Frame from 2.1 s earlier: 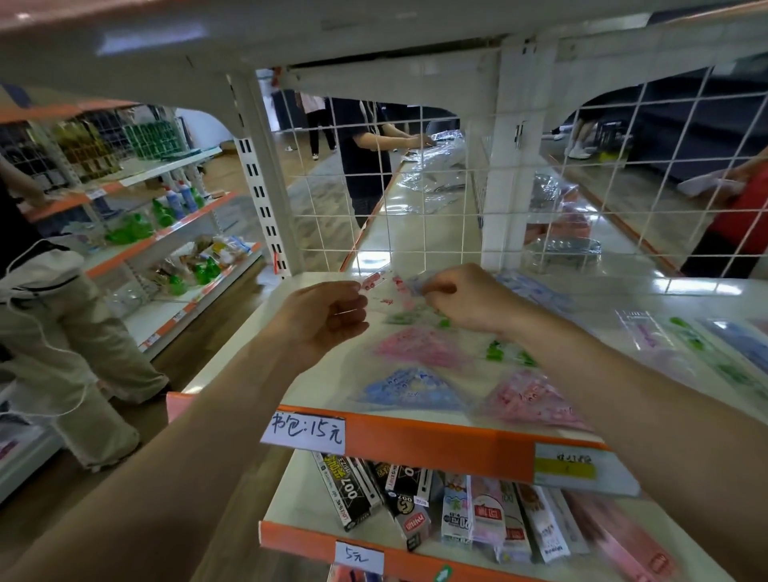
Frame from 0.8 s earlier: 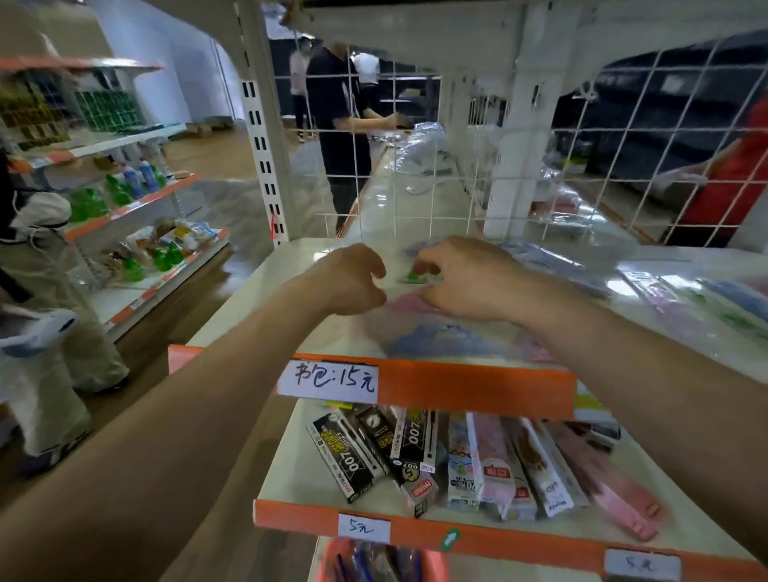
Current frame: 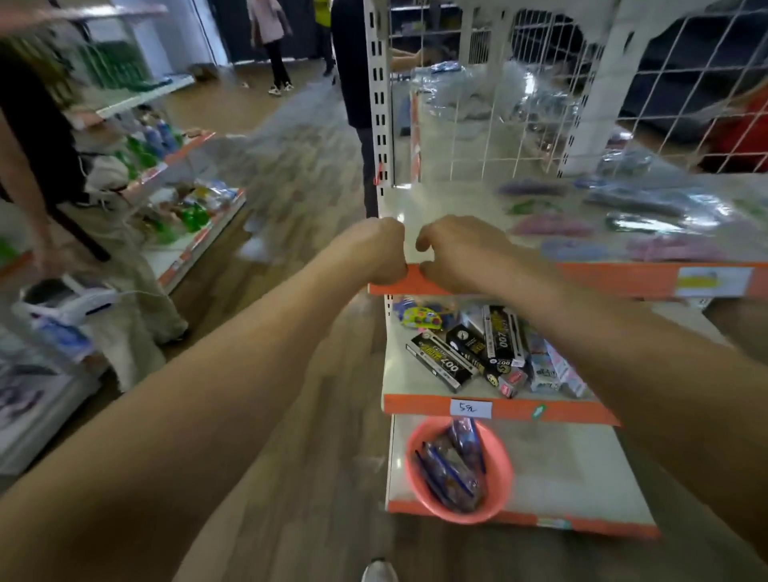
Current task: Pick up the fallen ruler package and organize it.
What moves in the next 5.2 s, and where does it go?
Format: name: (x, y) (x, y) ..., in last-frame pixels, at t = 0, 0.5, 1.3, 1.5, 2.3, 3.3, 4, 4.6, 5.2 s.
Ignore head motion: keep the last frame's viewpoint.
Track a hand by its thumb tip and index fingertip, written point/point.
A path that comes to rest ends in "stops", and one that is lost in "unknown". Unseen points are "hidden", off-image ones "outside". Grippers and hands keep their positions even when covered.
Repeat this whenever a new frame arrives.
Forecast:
clear lilac ruler package: hidden (366, 463) (366, 463) (366, 463) (366, 460) (371, 466) (359, 457) (319, 429) (289, 370)
left hand: (396, 260)/(396, 236) (301, 350)/(300, 324) (291, 411)/(300, 394) (309, 430)/(314, 416) (359, 462)/(360, 451) (364, 467)/(364, 453) (351, 457)/(354, 452) (307, 428)/(311, 428) (285, 352)/(288, 355)
right hand: (425, 259)/(419, 240) (336, 343)/(331, 335) (318, 402)/(323, 400) (336, 418)/(339, 418) (369, 464)/(372, 457) (372, 471)/(376, 451) (366, 452)/(366, 454) (334, 423)/(334, 428) (316, 364)/(321, 363)

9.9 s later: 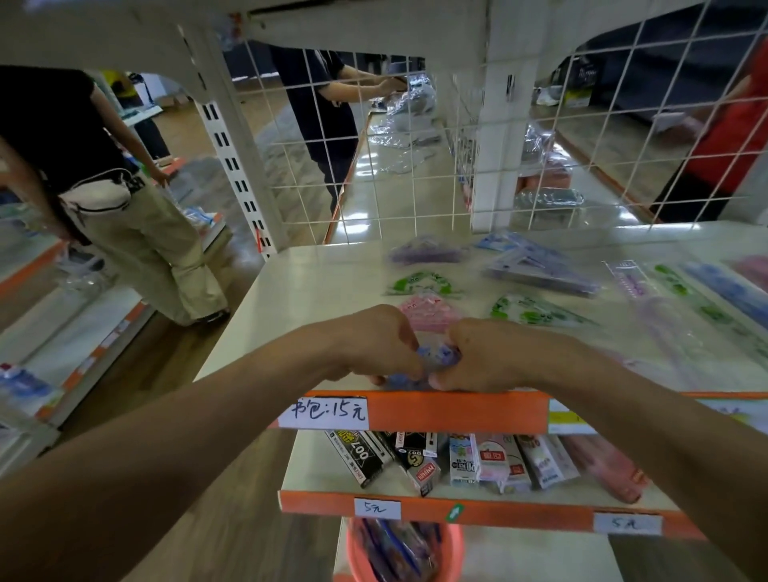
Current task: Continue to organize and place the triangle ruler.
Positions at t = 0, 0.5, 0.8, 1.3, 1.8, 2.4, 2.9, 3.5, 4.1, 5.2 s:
pink triangle ruler packs: (428, 313) (428, 313) (428, 313) (428, 313) (428, 313) (428, 313) (428, 313) (417, 313) (418, 305) (414, 299)
blue triangle ruler packs: (430, 361) (418, 345) (417, 336) (417, 335) (412, 358) stops
left hand: (426, 377)/(417, 356) (397, 339)/(406, 340) (406, 323)/(415, 322) (396, 326)/(400, 325) (391, 342)/(396, 335) (382, 377)/(388, 349) (391, 348)/(387, 322) (407, 335)/(392, 307) (408, 327)/(396, 299) (402, 284)/(403, 288)
right hand: (426, 380)/(458, 374) (432, 334)/(432, 343) (423, 318)/(403, 310) (440, 313)/(427, 315) (430, 338)/(423, 325) (416, 363)/(419, 348) (421, 336)/(421, 319) (434, 324)/(444, 302) (429, 323)/(440, 308) (427, 286)/(427, 290)

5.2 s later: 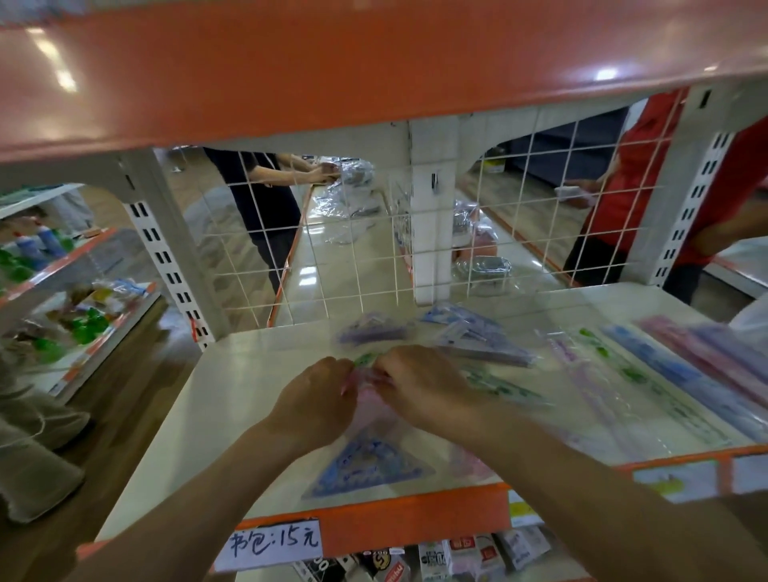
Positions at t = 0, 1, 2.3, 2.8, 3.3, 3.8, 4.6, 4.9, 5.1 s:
pink triangle ruler packs: (364, 386) (364, 371) (352, 399) (359, 387) (361, 404) stops
left hand: (350, 372)/(352, 374) (350, 389)/(350, 369) (348, 388)/(348, 383) (349, 372)/(347, 370) (355, 405)/(348, 378) (347, 418)/(336, 405) (345, 410)/(338, 376) (342, 364)/(333, 350) (354, 373)/(338, 357)
right hand: (376, 374)/(376, 376) (380, 376)/(391, 386) (350, 382)/(347, 346) (365, 373)/(364, 365) (369, 388)/(376, 386) (383, 405)/(380, 381) (387, 403)/(381, 381) (378, 366)/(393, 350) (380, 368)/(388, 338)

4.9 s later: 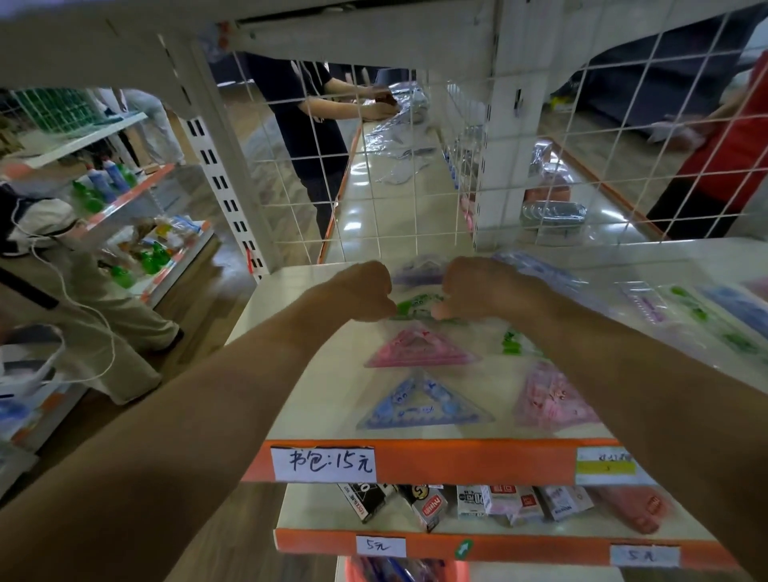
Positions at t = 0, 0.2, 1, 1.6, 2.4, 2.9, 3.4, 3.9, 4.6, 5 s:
green triangle ruler packs: (418, 307) (421, 304) (428, 286) (437, 284) (416, 292) (418, 302) (419, 304) (413, 305) (413, 305) (417, 298)
left hand: (397, 304)/(387, 290) (408, 315)/(392, 298) (408, 285)/(405, 283) (420, 281)/(415, 286) (395, 302)/(392, 286) (403, 308)/(392, 289) (399, 302)/(392, 293) (414, 278)/(403, 263) (399, 268)/(393, 268) (400, 304)/(404, 282)
right hand: (435, 309)/(451, 294) (436, 312)/(446, 282) (450, 275)/(446, 270) (463, 272)/(453, 274) (447, 297)/(448, 302) (444, 303)/(450, 308) (448, 303)/(461, 307) (445, 276)/(447, 255) (447, 263)/(442, 244) (438, 306)/(449, 299)

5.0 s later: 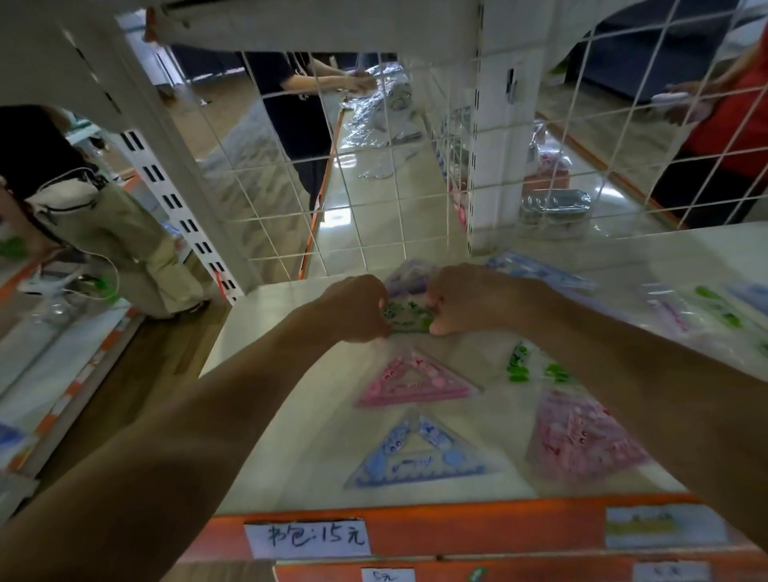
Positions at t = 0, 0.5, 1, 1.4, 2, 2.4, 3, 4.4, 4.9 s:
purple triangle ruler packs: (410, 280) (410, 280) (410, 280) (411, 276) (413, 260) (409, 266) (406, 271) (408, 265) (405, 256)
left hand: (389, 324)/(392, 296) (393, 330)/(391, 313) (397, 328)/(388, 302) (412, 288)/(388, 278) (420, 288)/(408, 265) (410, 264)/(399, 247) (399, 263)/(404, 254) (390, 265)/(389, 261) (387, 260)/(383, 267)
right hand: (431, 326)/(444, 318) (429, 328)/(432, 317) (434, 323)/(426, 297) (424, 288)/(435, 255) (418, 286)/(431, 258) (419, 286)/(430, 264) (422, 276)/(431, 255) (414, 259)/(414, 258) (421, 253)/(432, 268)

